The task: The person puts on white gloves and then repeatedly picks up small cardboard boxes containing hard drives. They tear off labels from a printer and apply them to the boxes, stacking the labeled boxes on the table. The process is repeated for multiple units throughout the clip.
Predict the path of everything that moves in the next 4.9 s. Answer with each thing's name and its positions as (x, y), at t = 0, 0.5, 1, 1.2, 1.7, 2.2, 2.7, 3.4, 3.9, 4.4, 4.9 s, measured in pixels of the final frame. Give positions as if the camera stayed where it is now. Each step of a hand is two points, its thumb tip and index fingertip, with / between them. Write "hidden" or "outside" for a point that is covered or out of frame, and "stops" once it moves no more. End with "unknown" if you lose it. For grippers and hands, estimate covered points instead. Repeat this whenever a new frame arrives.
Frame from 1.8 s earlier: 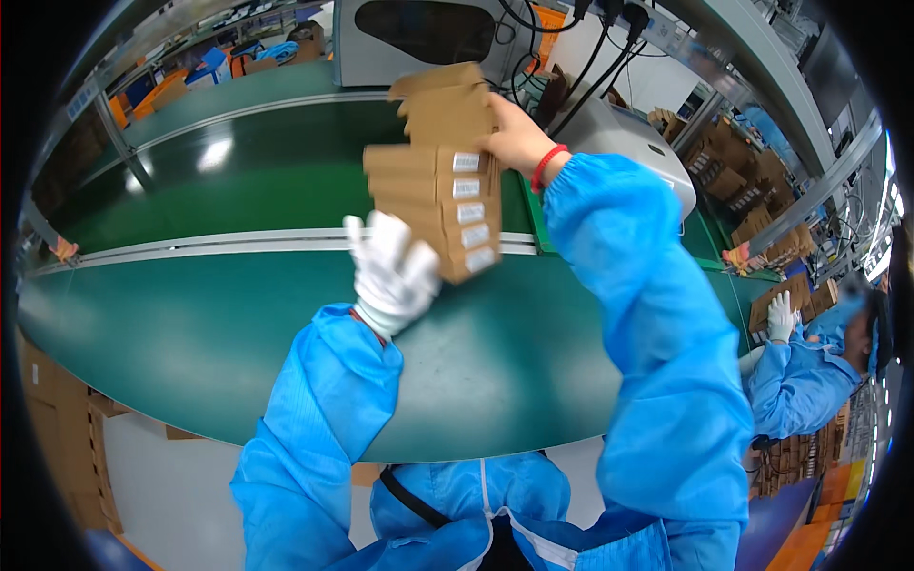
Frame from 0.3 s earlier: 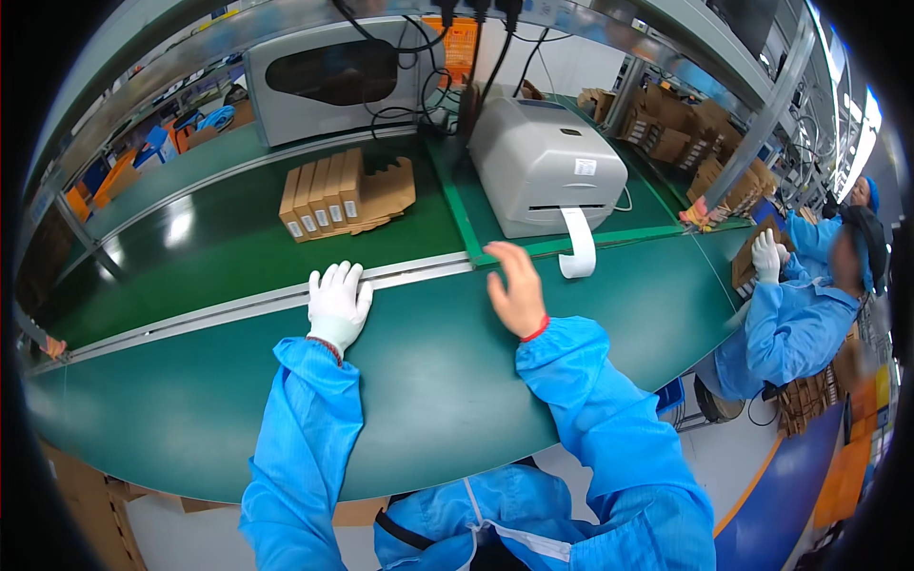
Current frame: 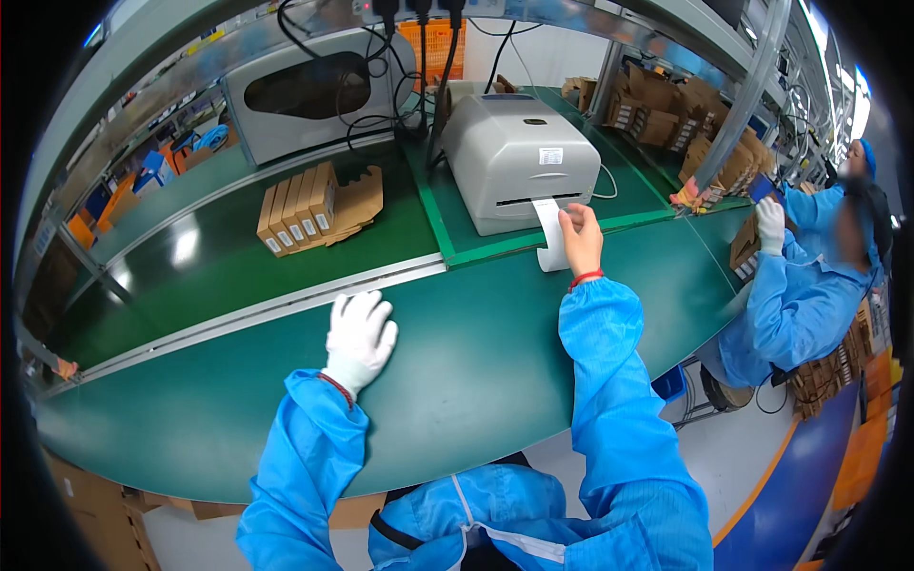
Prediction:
white label backing strip: (550, 238) (549, 241) (517, 237) (523, 250) (557, 284) hidden hidden hidden hidden hidden hidden
white barcode label: hidden hidden hidden hidden (544, 203) (544, 203) (544, 203) (547, 207) (527, 261) (452, 340) (465, 341)
left hand: (391, 327)/(388, 307) (445, 335)/(446, 316) (448, 335)/(450, 317) (449, 336)/(451, 319) (449, 337)/(451, 321) (456, 358)/(460, 335) (483, 397)/(487, 373) (488, 403)/(494, 378) (485, 423)/(492, 397) (489, 414)/(504, 386) (490, 412)/(499, 381)
right hand: (564, 215)/(568, 206) (551, 213)/(544, 213) (545, 215)/(540, 215) (544, 215)/(538, 218) (571, 233)/(563, 247) (668, 366)/(667, 369) (645, 251)/(645, 246) (562, 211)/(558, 204) (537, 243)/(537, 254) (463, 341)/(464, 341) (466, 340)/(476, 344)

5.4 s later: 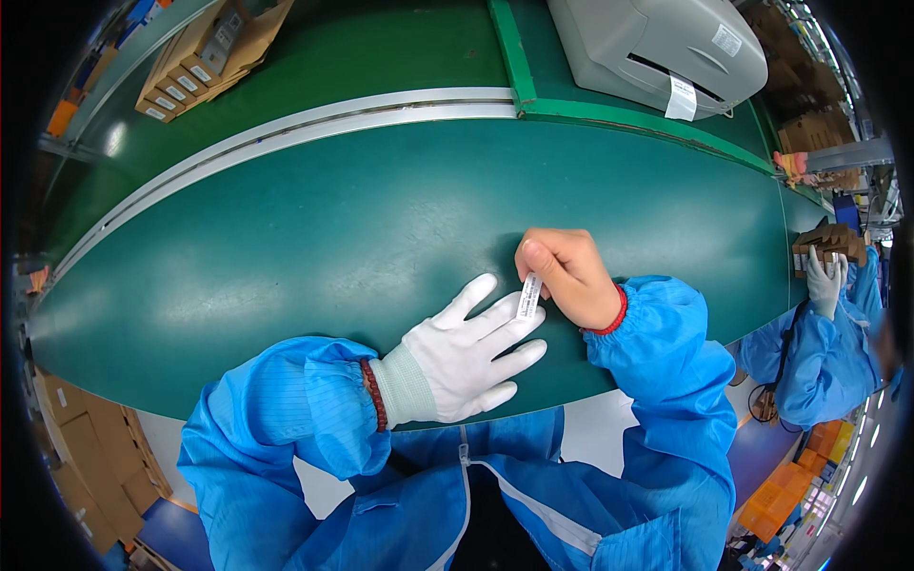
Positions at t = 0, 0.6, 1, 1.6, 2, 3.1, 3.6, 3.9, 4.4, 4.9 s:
white barcode label: (528, 297) (474, 304) (477, 298) (508, 247) (499, 235) (505, 230) (469, 310) (461, 338) (503, 370) (518, 329)
left hand: (506, 389)/(534, 350) (511, 380)/(537, 339) (514, 378)/(541, 336) (516, 377)/(542, 337) (515, 376)/(543, 337) (521, 394)/(552, 335) (510, 382)/(540, 324) (517, 342)/(556, 303) (531, 330)/(557, 298) (495, 334)/(498, 346)
right hand: (521, 250)/(525, 277) (505, 286)/(491, 288) (507, 283)/(493, 286) (525, 240)/(524, 242) (520, 254)/(521, 243) (531, 235)/(522, 221) (480, 388)/(457, 323) (455, 416)/(448, 364) (464, 390)/(523, 369) (482, 368)/(563, 336)

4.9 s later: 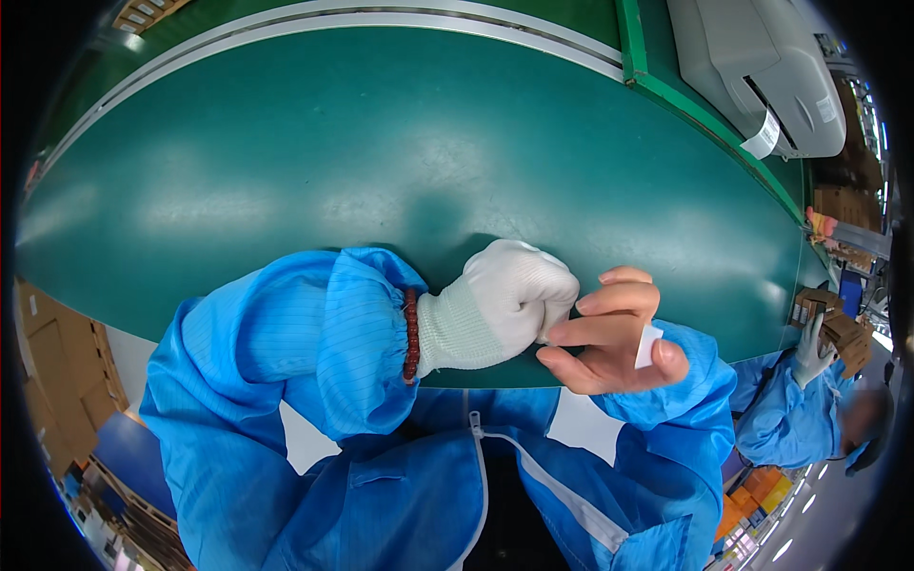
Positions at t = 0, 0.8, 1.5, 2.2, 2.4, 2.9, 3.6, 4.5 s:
white barcode label: (648, 345) (624, 370) (615, 356) (624, 346) (636, 318) (629, 257) (634, 268) (591, 220)
left hand: (543, 308)/(546, 323) (538, 309)/(550, 322) (543, 313)/(553, 318) (551, 311)/(556, 316) (561, 295)/(565, 309) (566, 314)/(592, 293) (565, 301)/(590, 306) (549, 322)/(565, 299)
right hand: (533, 349)/(651, 347) (535, 365)/(622, 363) (528, 350)/(617, 353) (521, 345)/(623, 346) (534, 326)/(630, 318) (529, 304)/(642, 264) (523, 326)/(654, 273) (506, 302)/(599, 235)

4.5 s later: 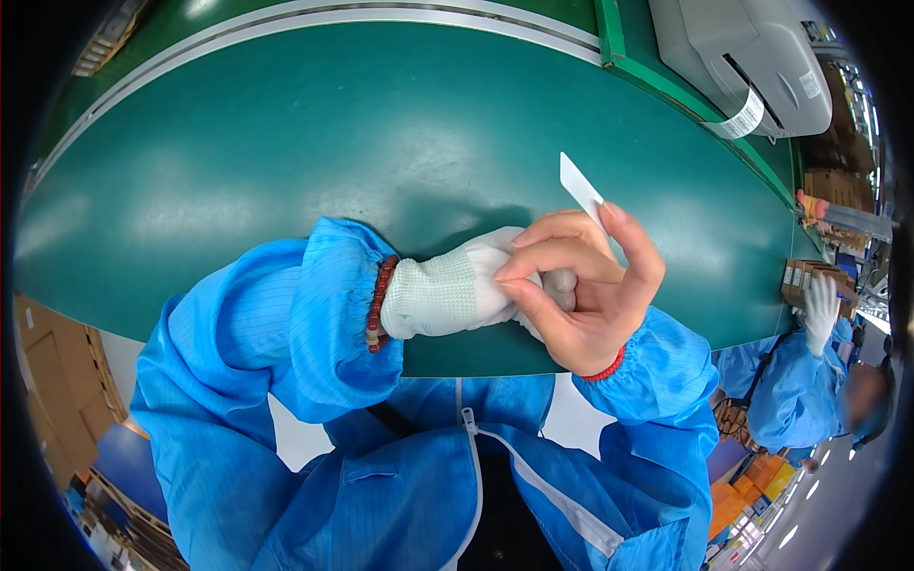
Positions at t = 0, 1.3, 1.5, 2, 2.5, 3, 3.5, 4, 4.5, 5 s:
white barcode label: (581, 188) (865, 304) (856, 308) (820, 321) (715, 347) (723, 337) (723, 240) (701, 129) (659, 32) (660, 10)
stack of small cardboard boxes: hidden (792, 220) (793, 221) (672, 322) (550, 295) (567, 321) (581, 270) (576, 293) (579, 281) (617, 268)
left hand: (547, 301)/(562, 278) (525, 299)/(544, 307) (528, 302)/(547, 309) (521, 466)/(555, 490) (459, 423)/(480, 464) (421, 442)/(442, 488) (444, 424)/(479, 444) (509, 401)/(558, 440) (538, 454)/(610, 452) (562, 432)/(618, 374)
right hand: (502, 280)/(590, 199) (832, 262)/(859, 303) (805, 241)/(811, 238) (675, 371)/(754, 378) (577, 399)/(708, 368) (583, 389)/(725, 373) (618, 337)/(708, 285) (675, 290)/(712, 182) (658, 206)/(659, 59) (684, 189)/(673, 45)

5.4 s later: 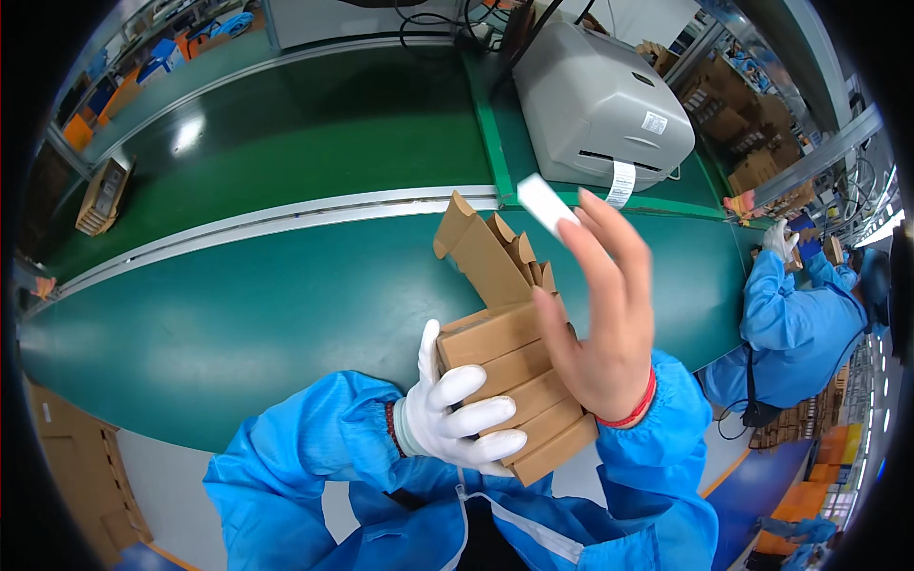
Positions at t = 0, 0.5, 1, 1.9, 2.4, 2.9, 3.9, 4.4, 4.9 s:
white barcode label: (546, 204) (490, 346) (489, 338) (493, 339) (480, 341) (487, 335) (497, 332) stops
white barcode label: hidden hidden hidden (616, 195) (614, 205) (632, 203) (506, 370) stops
right hand: (549, 283)/(571, 210) (509, 340)/(515, 332) (507, 328)/(513, 324) (625, 213)/(633, 198) (622, 206)/(630, 185) (642, 202)/(642, 199) (527, 357)/(531, 350) unknown

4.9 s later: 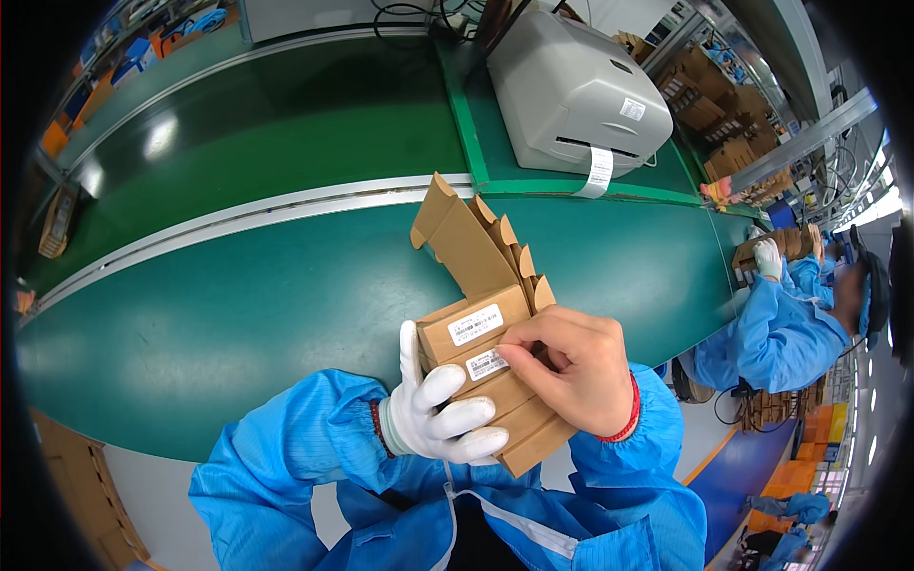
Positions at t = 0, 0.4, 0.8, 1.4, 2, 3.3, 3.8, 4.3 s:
white barcode label: (476, 324) (476, 324) (470, 324) (460, 321) (462, 319) (467, 321) (463, 318) (458, 317)
white barcode label: (598, 176) (598, 176) (598, 176) (595, 167) (601, 175) (507, 395) (503, 387) (499, 386)
right hand: (509, 351)/(513, 341) (508, 351)/(514, 341) (521, 332)/(549, 304) (603, 174)/(606, 157) (614, 173)/(613, 167) (524, 386)/(532, 370) (623, 184)/(629, 168) (607, 165)/(608, 158)

